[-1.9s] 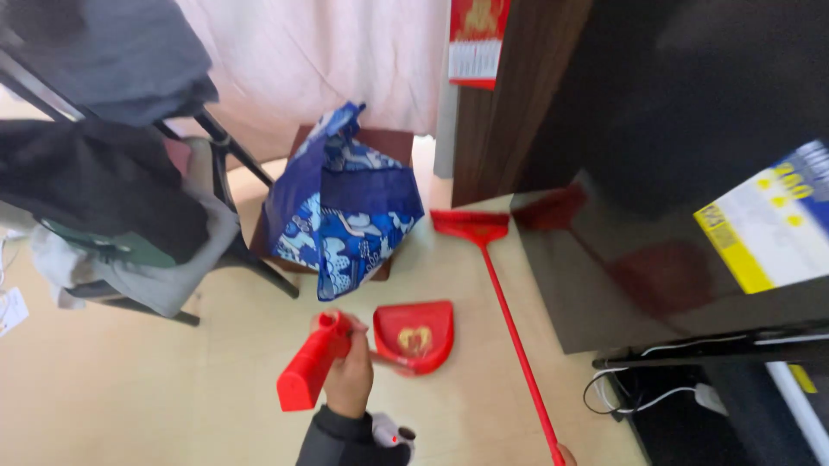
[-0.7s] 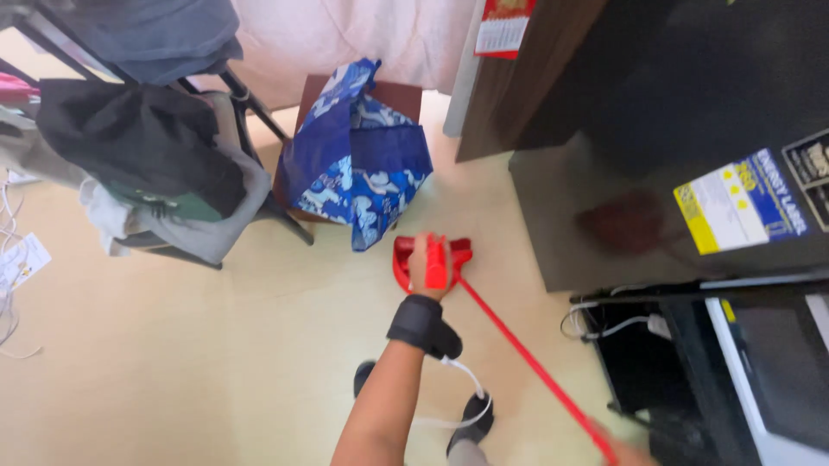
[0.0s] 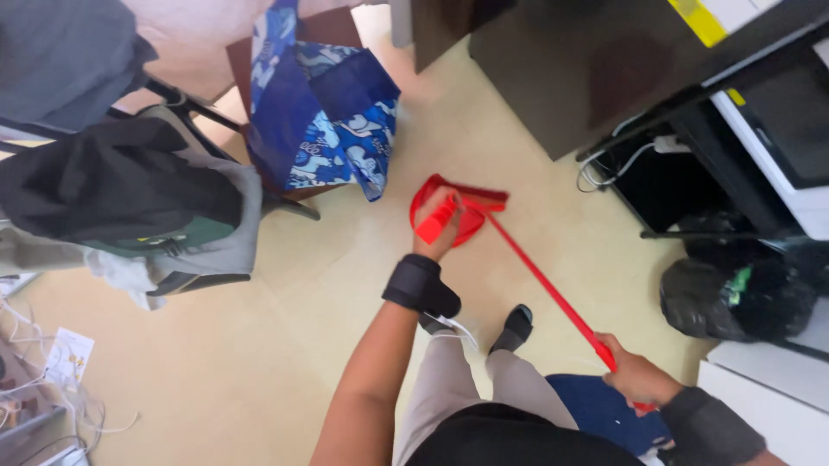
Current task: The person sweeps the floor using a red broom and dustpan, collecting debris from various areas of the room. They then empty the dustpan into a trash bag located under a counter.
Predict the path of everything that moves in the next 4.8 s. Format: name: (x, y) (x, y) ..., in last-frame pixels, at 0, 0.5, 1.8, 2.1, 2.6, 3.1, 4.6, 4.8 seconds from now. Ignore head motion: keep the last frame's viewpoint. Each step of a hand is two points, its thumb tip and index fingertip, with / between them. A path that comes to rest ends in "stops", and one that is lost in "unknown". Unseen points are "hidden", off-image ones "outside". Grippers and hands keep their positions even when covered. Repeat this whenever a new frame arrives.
red broom: (539, 277) (647, 316) (693, 395) (671, 384) (548, 183) (527, 298) (558, 378) (493, 406)
red long-handled dustpan: (443, 214) (531, 254) (641, 288) (587, 278) (443, 202) (432, 178) (438, 320) (411, 305)
left hand: (459, 210)/(460, 204) (555, 265)/(561, 258) (654, 300)/(658, 290) (562, 270)/(564, 267) (434, 193)/(433, 189) (429, 178)/(426, 174) (454, 290)/(454, 284) (447, 285)/(444, 283)
right hand: (607, 380)/(599, 335) (693, 433)/(695, 397) outside outside/(715, 443) (577, 259)/(579, 237) (592, 396)/(590, 367) outside/(590, 440) outside

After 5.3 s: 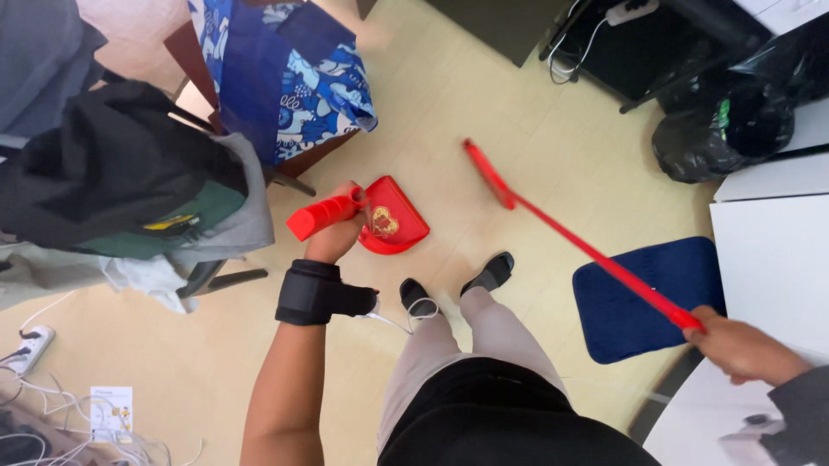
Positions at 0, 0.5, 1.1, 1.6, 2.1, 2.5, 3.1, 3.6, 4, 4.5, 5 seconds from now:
red broom: (580, 243) (493, 263) (551, 133) (532, 163) (522, 163) (456, 189) (430, 262) (432, 246) (464, 228) (458, 147) (588, 271)
red long-handled dustpan: (386, 217) (354, 232) (374, 232) (430, 257) (431, 291) (395, 318) (387, 356) (381, 344) (408, 309) (495, 316) (609, 374)
left hand: (367, 208)/(362, 204) (370, 210)/(365, 211) (356, 232)/(347, 224) (413, 269)/(410, 269) (383, 292)/(372, 299) (355, 329)/(352, 328) (329, 353)/(329, 351) (347, 343)/(350, 341) (364, 325)/(365, 327) (487, 400)/(483, 397) (619, 399)/(609, 395)
right hand: (681, 341)/(685, 330) (559, 313)/(557, 309) (697, 138)/(676, 118) (634, 127)/(626, 131) (637, 110)/(607, 92) (539, 181)/(537, 177) (528, 196)/(489, 178) (512, 211)/(501, 209) (545, 134)/(526, 142) (539, 64)/(504, 69) (609, 168)/(581, 192)

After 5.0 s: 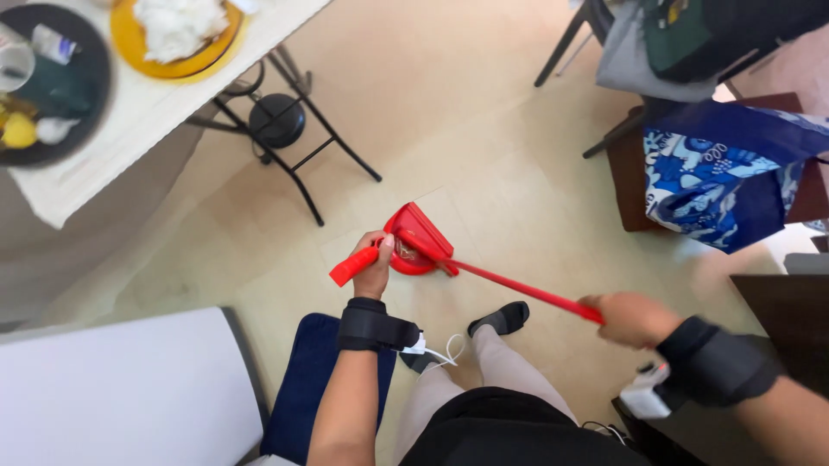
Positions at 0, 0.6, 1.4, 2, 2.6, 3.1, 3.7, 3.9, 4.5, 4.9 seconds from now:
red broom: (499, 280) (451, 230) (346, 254) (385, 203) (406, 112) (459, 150) (405, 202) (406, 253) (270, 243) (213, 206)
red long-handled dustpan: (409, 245) (306, 295) (275, 307) (285, 295) (355, 215) (364, 223) (332, 326) (326, 344) (237, 352) (172, 313)
left hand: (390, 238)/(389, 238) (264, 267)/(264, 269) (220, 285)/(222, 286) (242, 274)/(244, 275) (316, 201)/(317, 209) (329, 219)/(331, 227) (281, 321)/(284, 322) (285, 337)/(289, 335) (168, 378)/(178, 375) (142, 341)/(155, 341)
right hand: (605, 327)/(581, 303) (510, 277)/(510, 270) (419, 281)/(420, 274) (492, 195)/(485, 174) (482, 106)/(473, 96) (548, 128)/(544, 121) (494, 187)/(487, 180) (483, 226)/(474, 215) (351, 189)/(330, 174) (291, 203)/(289, 194)

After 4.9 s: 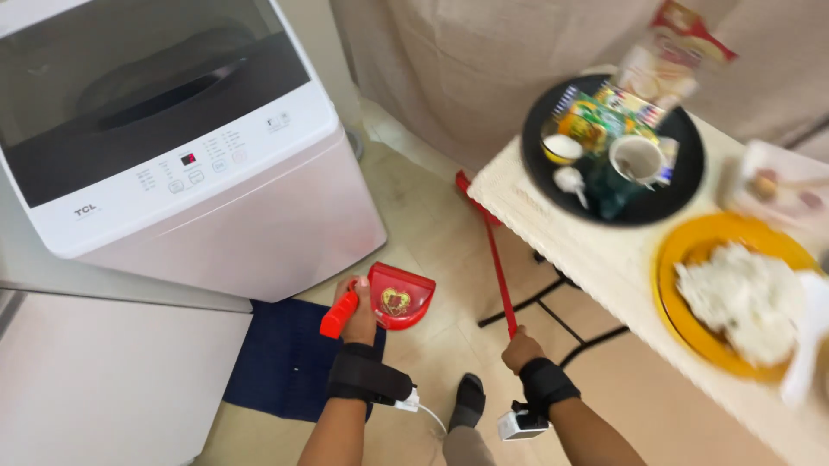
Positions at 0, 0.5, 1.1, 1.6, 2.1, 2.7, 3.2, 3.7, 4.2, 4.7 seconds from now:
red broom: (496, 259) (435, 193) (451, 279) (502, 437) (502, 465) outside outside outside outside outside
red long-handled dustpan: (392, 296) (388, 277) (382, 312) (389, 458) outside outside outside outside outside outside
left hand: (363, 279)/(364, 283) (360, 260)/(353, 260) (360, 272)/(360, 272) (372, 376)/(367, 370) outside outside outside outside outside outside
right hand: (514, 346)/(522, 334) (459, 250)/(466, 234) (525, 360)/(523, 336) outside outside outside outside outside outside outside

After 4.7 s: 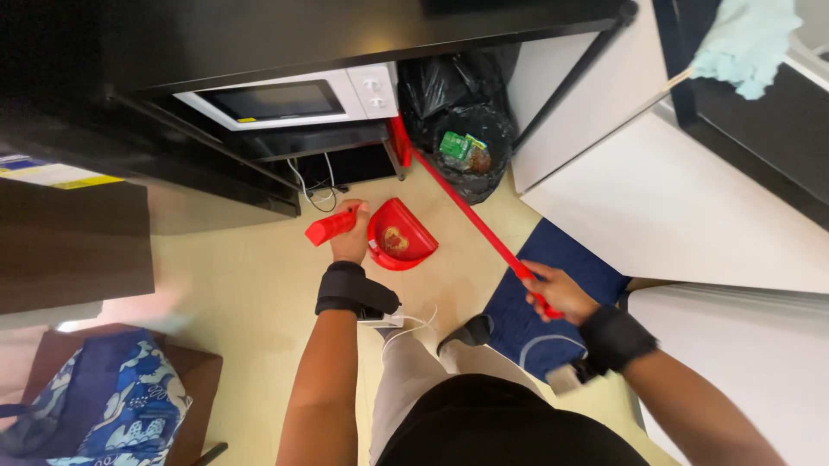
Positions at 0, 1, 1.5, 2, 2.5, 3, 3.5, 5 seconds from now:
red broom: (469, 214) (466, 283) (531, 383) (647, 374) (577, 355) (573, 361) (606, 410) (323, 373)
red long-handled dustpan: (395, 237) (371, 246) (395, 334) (512, 305) (507, 175) (502, 168) (508, 222) (219, 341)
left hand: (366, 207)/(363, 206) (368, 218)/(366, 222) (384, 241)/(377, 242) (695, 310)/(668, 280) (527, 399)/(531, 381) (523, 406)/(526, 391) (561, 449)/(563, 430) (190, 312)/(194, 309)
right hand: (525, 280)/(522, 264) (512, 378)/(518, 353) outside outside outside/(650, 464) outside outside (396, 435)/(396, 412)

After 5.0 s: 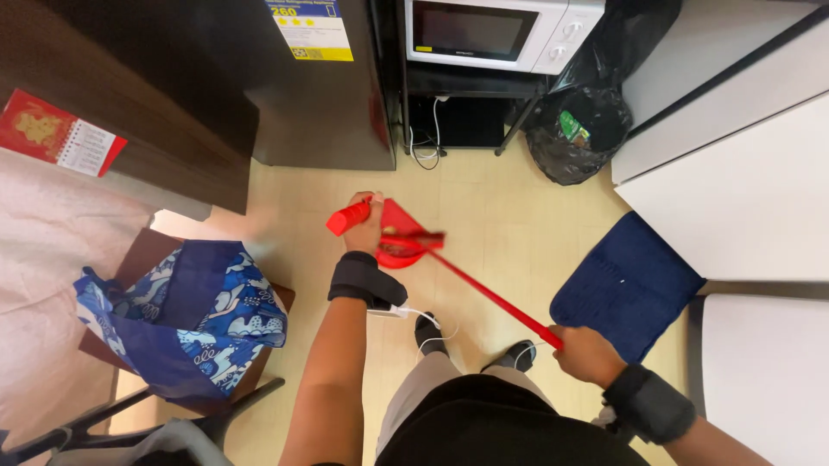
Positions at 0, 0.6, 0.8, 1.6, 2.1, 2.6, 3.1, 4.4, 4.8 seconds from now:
red broom: (479, 287) (546, 242) (531, 288) (711, 257) (706, 262) (705, 249) (699, 269) (701, 283) (729, 285)
red long-handled dustpan: (395, 234) (416, 246) (455, 247) (624, 230) (614, 226) (643, 213) (640, 226) (633, 265) (641, 271)
left hand: (379, 198)/(376, 199) (402, 200)/(398, 204) (447, 204)/(441, 206) (620, 199)/(611, 201) (597, 193)/(590, 195) (647, 153)/(636, 156) (643, 181)/(629, 184) (625, 220)/(613, 224) (641, 220)/(625, 224)
right hand: (562, 349)/(557, 331) (587, 320)/(587, 305) (592, 365)/(588, 343) (775, 334)/(766, 314) (783, 354)/(776, 335) (726, 330)/(727, 316) (755, 357)/(743, 330) (768, 370)/(758, 341) outside/(821, 343)

